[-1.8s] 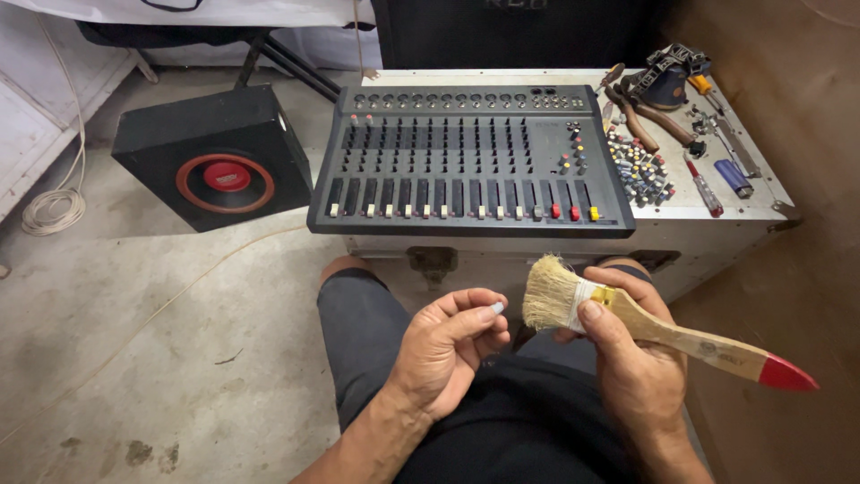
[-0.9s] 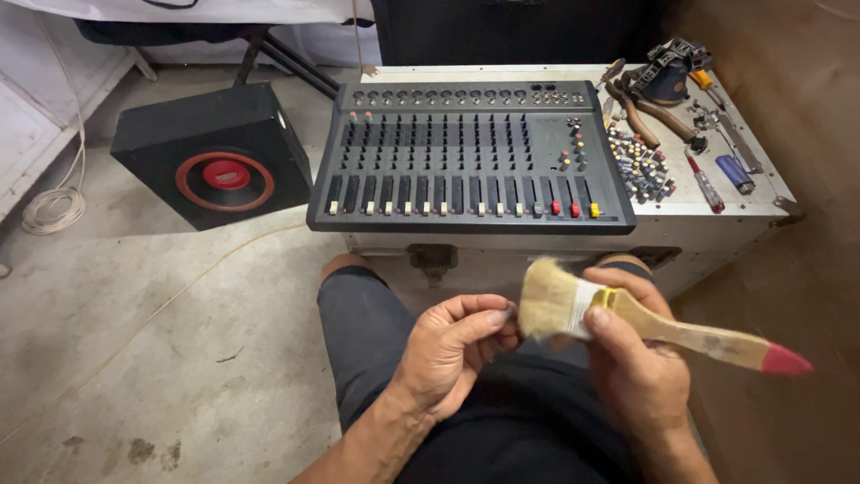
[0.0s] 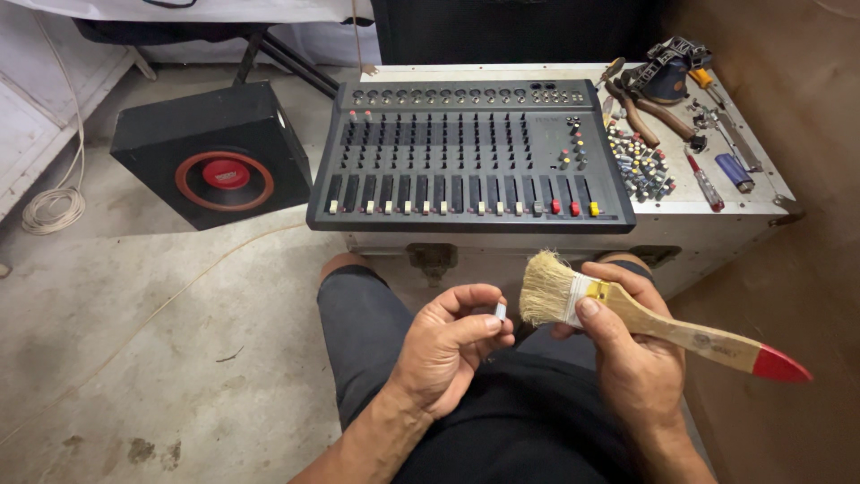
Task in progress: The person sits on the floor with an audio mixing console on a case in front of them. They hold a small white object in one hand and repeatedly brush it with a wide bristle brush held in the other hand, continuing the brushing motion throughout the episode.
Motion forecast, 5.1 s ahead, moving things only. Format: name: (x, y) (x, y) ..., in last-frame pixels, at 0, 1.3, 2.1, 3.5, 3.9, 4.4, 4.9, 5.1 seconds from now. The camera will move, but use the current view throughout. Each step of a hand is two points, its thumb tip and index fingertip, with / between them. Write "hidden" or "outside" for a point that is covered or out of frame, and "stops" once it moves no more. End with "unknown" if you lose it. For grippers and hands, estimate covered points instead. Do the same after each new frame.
wooden paintbrush with red tip: (644, 320) (658, 311) (649, 317) (641, 318) (640, 319) (618, 319) (615, 318) (644, 310)
right hand: (586, 304)/(588, 269) (612, 294)/(612, 262) (600, 299)/(598, 267) (585, 301)/(583, 272) (582, 301)/(580, 272) (573, 326)/(558, 305) (565, 325)/(553, 309) (595, 301)/(595, 275)

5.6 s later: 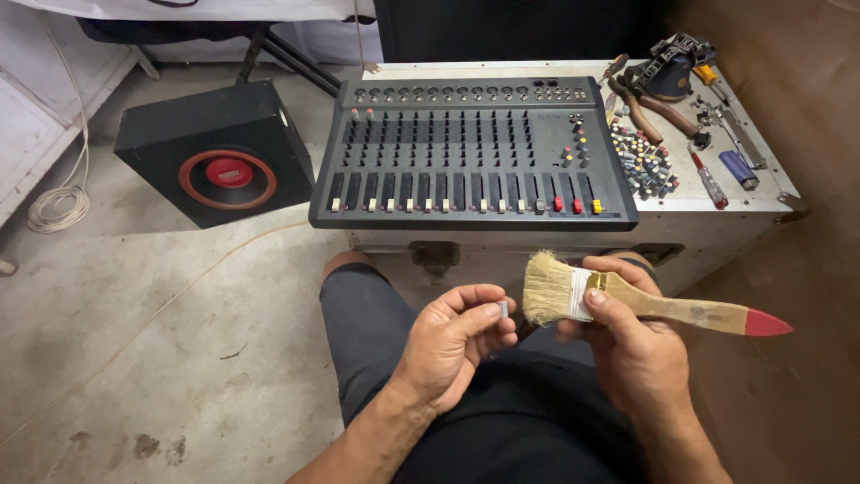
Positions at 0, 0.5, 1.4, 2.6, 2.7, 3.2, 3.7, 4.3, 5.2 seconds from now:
wooden paintbrush with red tip: (642, 304) (621, 315) (657, 303) (622, 308) (638, 303) (634, 304) (644, 299) (614, 310) (641, 301)
small gray-white mixer knob: (504, 309) (505, 311) (513, 318) (516, 324) (517, 324) (510, 317) (504, 310) (506, 312) (512, 319)
left hand: (491, 305)/(498, 296) (494, 308)/(496, 299) (499, 314)/(505, 304) (506, 317)/(512, 308) (509, 319)/(515, 310) (502, 314)/(506, 304) (494, 308)/(500, 298) (495, 309)/(500, 299) (500, 314)/(506, 305)
right hand: (598, 292)/(590, 263) (589, 318)/(571, 305) (625, 282)/(614, 260) (580, 303)/(570, 286) (598, 292)/(592, 274) (593, 293)/(585, 272) (612, 280)/(600, 259) (580, 314)/(566, 301) (605, 287)/(603, 262)

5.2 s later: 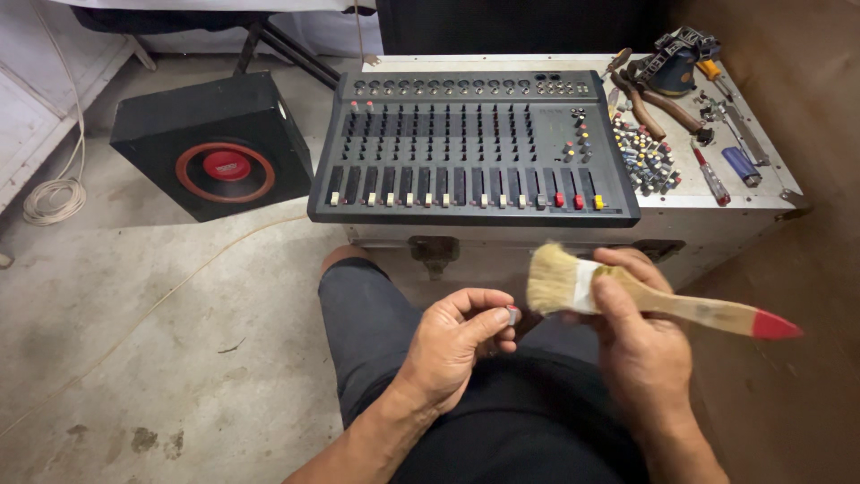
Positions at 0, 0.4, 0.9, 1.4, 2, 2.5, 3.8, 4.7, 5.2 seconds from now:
wooden paintbrush with red tip: (645, 298) (644, 297) (641, 297) (617, 308) (624, 301) (648, 294) (635, 301) (637, 294) (616, 304)
small gray-white mixer knob: (513, 316) (506, 308) (502, 307) (510, 307) (508, 307) (507, 308) (510, 310) (504, 301) (501, 300)
right hand: (609, 284)/(607, 259) (612, 279)/(600, 256) (606, 279)/(594, 257) (578, 298)/(564, 286) (587, 297)/(576, 281) (617, 274)/(612, 252) (603, 282)/(592, 273) (611, 277)/(594, 262) (585, 295)/(570, 274)

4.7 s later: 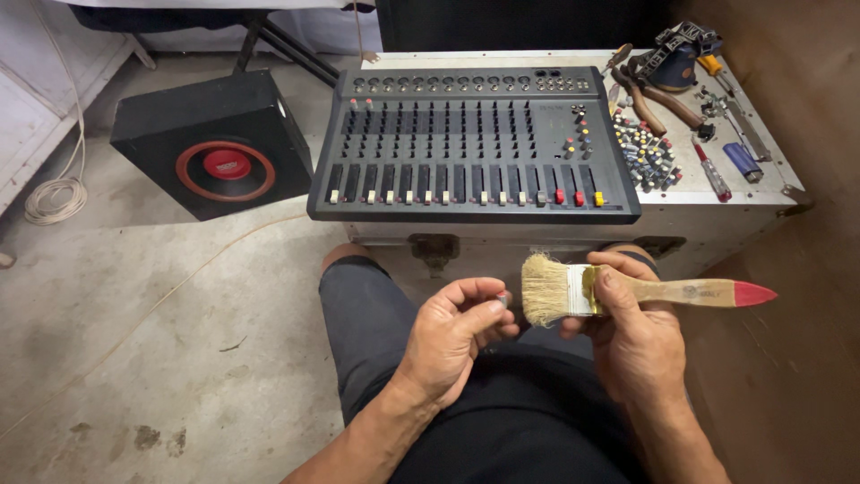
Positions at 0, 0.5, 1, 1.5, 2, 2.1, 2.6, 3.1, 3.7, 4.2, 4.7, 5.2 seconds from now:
wooden paintbrush with red tip: (637, 290) (617, 300) (615, 309) (629, 305) (627, 305) (628, 304) (621, 317) (618, 322) (640, 302) (636, 305) (632, 309) (645, 314)
right hand: (611, 274)/(594, 259) (585, 291)/(570, 271) (573, 301)/(565, 291) (587, 293)/(580, 282) (587, 295)/(576, 285) (585, 293)/(577, 281) (572, 308)/(568, 296) (571, 311)/(568, 300) (615, 284)/(602, 258) (605, 300)/(602, 262) (597, 304)/(596, 271) (606, 300)/(592, 282)

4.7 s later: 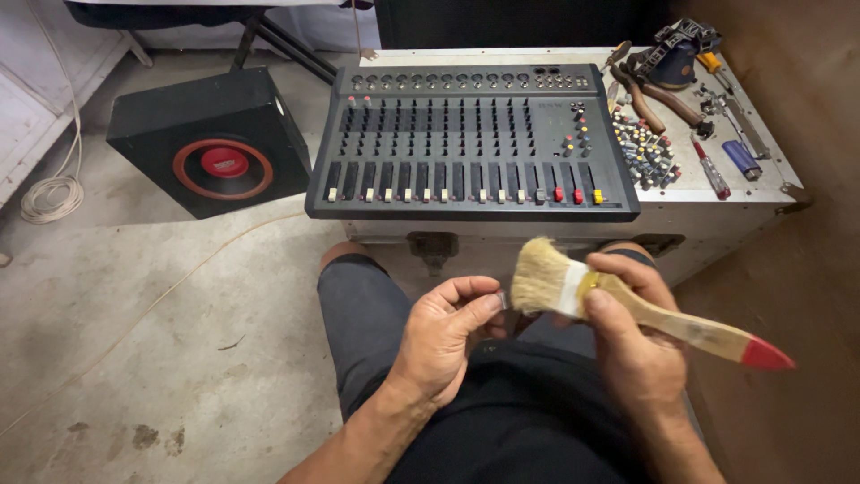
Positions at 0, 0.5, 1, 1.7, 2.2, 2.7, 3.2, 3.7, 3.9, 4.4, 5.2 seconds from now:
wooden paintbrush with red tip: (632, 307) (645, 312) (642, 304) (612, 325) (619, 322) (626, 316) (628, 314) (615, 326) (634, 315) stops
right hand: (597, 302)/(595, 268) (605, 297)/(592, 279) (609, 286)/(597, 259) (568, 326)/(553, 309) (574, 316)/(562, 306) (582, 306)/(570, 291) (584, 302)/(572, 286) (564, 317)/(553, 305) (599, 302)/(590, 278) (587, 302)/(574, 287) (592, 296)/(583, 279)

